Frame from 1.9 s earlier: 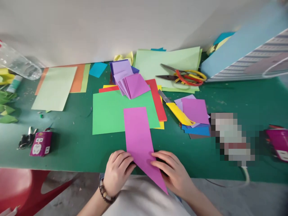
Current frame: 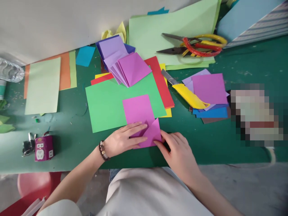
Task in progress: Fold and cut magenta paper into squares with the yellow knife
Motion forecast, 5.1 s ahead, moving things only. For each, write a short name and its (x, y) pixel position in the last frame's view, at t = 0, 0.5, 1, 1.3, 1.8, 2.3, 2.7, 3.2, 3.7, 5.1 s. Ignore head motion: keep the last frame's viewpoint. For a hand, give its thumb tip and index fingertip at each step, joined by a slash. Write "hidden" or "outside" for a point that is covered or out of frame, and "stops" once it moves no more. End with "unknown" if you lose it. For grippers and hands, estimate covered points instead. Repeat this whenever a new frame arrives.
left hand: (139, 144)/(146, 139) (139, 148)/(144, 139) (139, 148)/(146, 136) (141, 147)/(148, 133) (139, 146)/(149, 133) (139, 145)/(148, 130) (137, 146)/(150, 127) stops
right hand: (157, 141)/(156, 132) (156, 140)/(155, 131) (156, 140)/(157, 126) (159, 139)/(156, 127) (160, 138)/(155, 125) (159, 138)/(155, 126) (159, 138)/(155, 127) (165, 140)/(162, 138) (150, 145)/(150, 147) (161, 145)/(160, 146)

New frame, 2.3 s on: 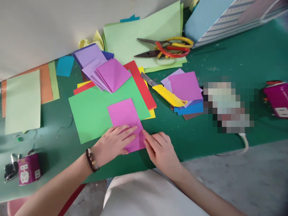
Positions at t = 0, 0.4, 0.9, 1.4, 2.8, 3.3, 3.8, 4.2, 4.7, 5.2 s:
right hand: (146, 142)/(141, 131) (146, 142)/(141, 131) (151, 144)/(149, 142) (139, 151)/(139, 152) (149, 149)/(148, 150) (135, 153)/(135, 156) (150, 147)/(149, 149) (151, 146)/(151, 152) (149, 148)/(149, 153) (146, 150)/(145, 153)

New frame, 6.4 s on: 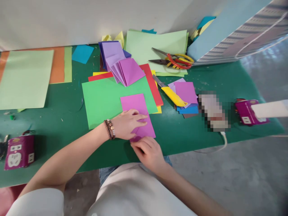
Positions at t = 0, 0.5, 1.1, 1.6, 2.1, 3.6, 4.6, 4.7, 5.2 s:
magenta paper strip: (138, 113) (139, 112) (138, 112) (139, 115) (149, 132) (121, 114) (142, 73) (132, 83) (109, 83)
yellow utility knife: (170, 94) (170, 94) (170, 94) (170, 94) (170, 94) (170, 107) (165, 55) (156, 62) (186, 58)
left hand: (135, 133)/(147, 125) (135, 137)/(147, 124) (137, 132)/(147, 125) (138, 141)/(154, 134) (152, 168)/(158, 165) (134, 127)/(127, 118) (112, 40)/(93, 19) (131, 63)/(117, 41) (84, 36)/(90, 44)
right hand: (137, 142)/(137, 146) (155, 137)/(155, 142) (129, 145)/(128, 149) (165, 134)/(165, 122) (165, 150)/(163, 146) (185, 103)/(173, 100) (159, 71)/(160, 60) (153, 77)/(151, 67) (201, 58)/(200, 25)

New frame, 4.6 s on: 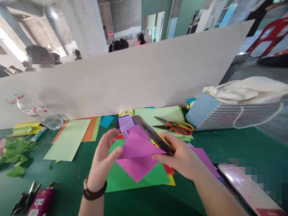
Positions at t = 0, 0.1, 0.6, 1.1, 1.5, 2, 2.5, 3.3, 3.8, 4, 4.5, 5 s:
magenta paper strip: (139, 156) (134, 160) (119, 160) (133, 161) (135, 164) (136, 166) (136, 166) (139, 167) (138, 169) (135, 168) stops
yellow utility knife: (158, 139) (153, 142) (170, 145) (167, 138) (170, 139) (174, 142) (175, 141) (173, 140) (175, 142) (179, 140) (170, 141) (176, 141)
left hand: (121, 145)/(116, 130) (130, 154)/(126, 135) (111, 141)/(114, 136) (131, 149)/(128, 142) (137, 152)/(135, 149) (137, 153)/(136, 153) (136, 153)/(136, 154) (138, 153)/(140, 157) (137, 156)/(139, 160) (134, 155)/(135, 161) (136, 156)/(138, 158) (134, 155)/(136, 158)
right hand: (151, 154)/(153, 144) (148, 157)/(148, 147) (175, 151)/(165, 136) (170, 139)/(160, 130) (172, 140)/(163, 134) (173, 140)/(165, 134) (174, 139)/(168, 133) (171, 139)/(169, 133) (173, 141)/(174, 136) (177, 140)/(178, 136) (167, 141)/(169, 137) (173, 140)/(174, 137)

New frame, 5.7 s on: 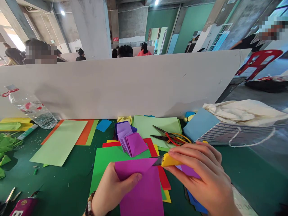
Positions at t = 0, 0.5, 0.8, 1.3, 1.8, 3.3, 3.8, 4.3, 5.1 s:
magenta paper strip: (140, 187) (137, 187) (135, 187) (140, 189) (140, 188) (140, 185) (141, 188) (146, 187) (144, 186)
left hand: (141, 173)/(143, 177) (138, 174)/(140, 177) (136, 173)/(139, 174) (143, 174)/(145, 178) (140, 167)/(137, 183) (136, 168)/(133, 175) (139, 170)/(135, 186) (142, 170)/(136, 181) (139, 168)/(137, 181)
right hand: (168, 158)/(170, 155) (172, 159)/(174, 156) (172, 158)/(174, 156) (165, 160)/(167, 157) (168, 159)/(170, 158) (173, 158)/(175, 155) (173, 160)/(172, 157) (170, 159)/(169, 155) (174, 157)/(174, 154)

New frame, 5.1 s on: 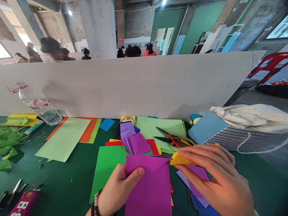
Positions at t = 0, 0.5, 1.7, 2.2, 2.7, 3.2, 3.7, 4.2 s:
magenta paper strip: (148, 185) (152, 187) (149, 186) (153, 188) (152, 187) (151, 187) (154, 187) (154, 186)
left hand: (143, 167)/(140, 180) (149, 171)/(146, 174) (145, 168)/(138, 184) (149, 169)/(147, 184) (148, 170)/(133, 186) (148, 169)/(152, 175) (143, 167)/(138, 185) (143, 169)/(133, 186)
right hand: (180, 158)/(180, 155) (173, 161)/(173, 156) (178, 161)/(177, 156) (174, 162)/(173, 157) (177, 160)/(177, 155) (174, 162)/(173, 156) (171, 162)/(177, 150) (172, 163)/(177, 153)

